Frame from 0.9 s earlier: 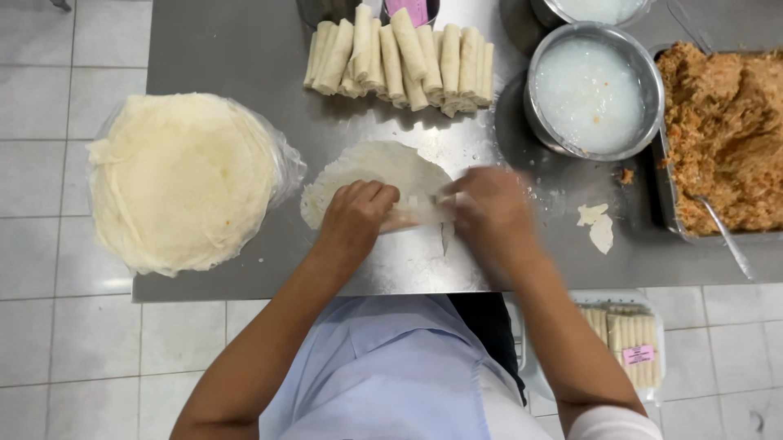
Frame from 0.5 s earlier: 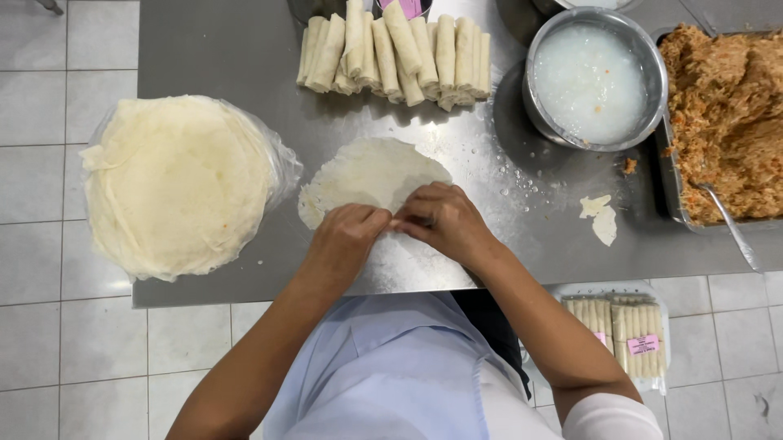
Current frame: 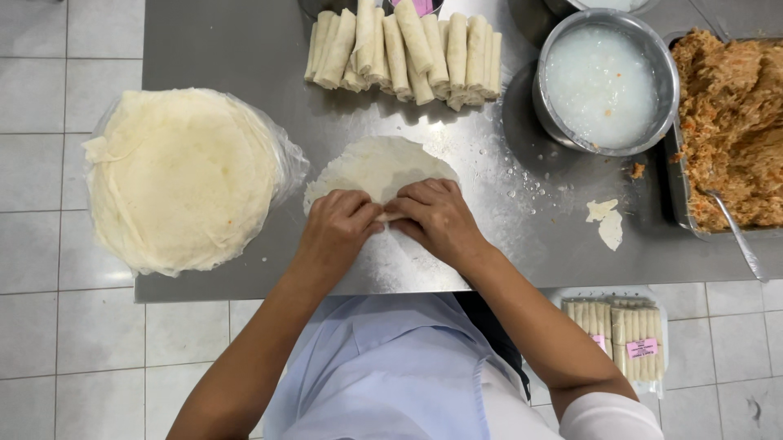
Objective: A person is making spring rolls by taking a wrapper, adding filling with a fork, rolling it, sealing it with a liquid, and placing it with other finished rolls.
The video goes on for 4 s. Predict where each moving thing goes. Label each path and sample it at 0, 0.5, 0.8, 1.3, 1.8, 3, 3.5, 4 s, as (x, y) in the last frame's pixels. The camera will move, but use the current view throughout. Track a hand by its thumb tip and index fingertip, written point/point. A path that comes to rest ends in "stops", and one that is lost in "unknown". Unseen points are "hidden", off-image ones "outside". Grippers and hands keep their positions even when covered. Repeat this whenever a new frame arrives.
thin spring roll wrapper with filling: (382, 183) (389, 208) (388, 209) (405, 209) (400, 207) (399, 230) stops
left hand: (381, 223)/(378, 211) (364, 245)/(368, 240) (370, 260)/(375, 236) (381, 256)/(392, 243) (398, 246)/(407, 242) (389, 268)/(391, 262) stops
right hand: (392, 222)/(388, 208) (441, 240)/(437, 239) (390, 259)/(383, 231) (398, 252)/(398, 239) (414, 248)/(401, 242) (527, 153)/(492, 170) (386, 248)/(365, 193) (418, 223)/(412, 184)

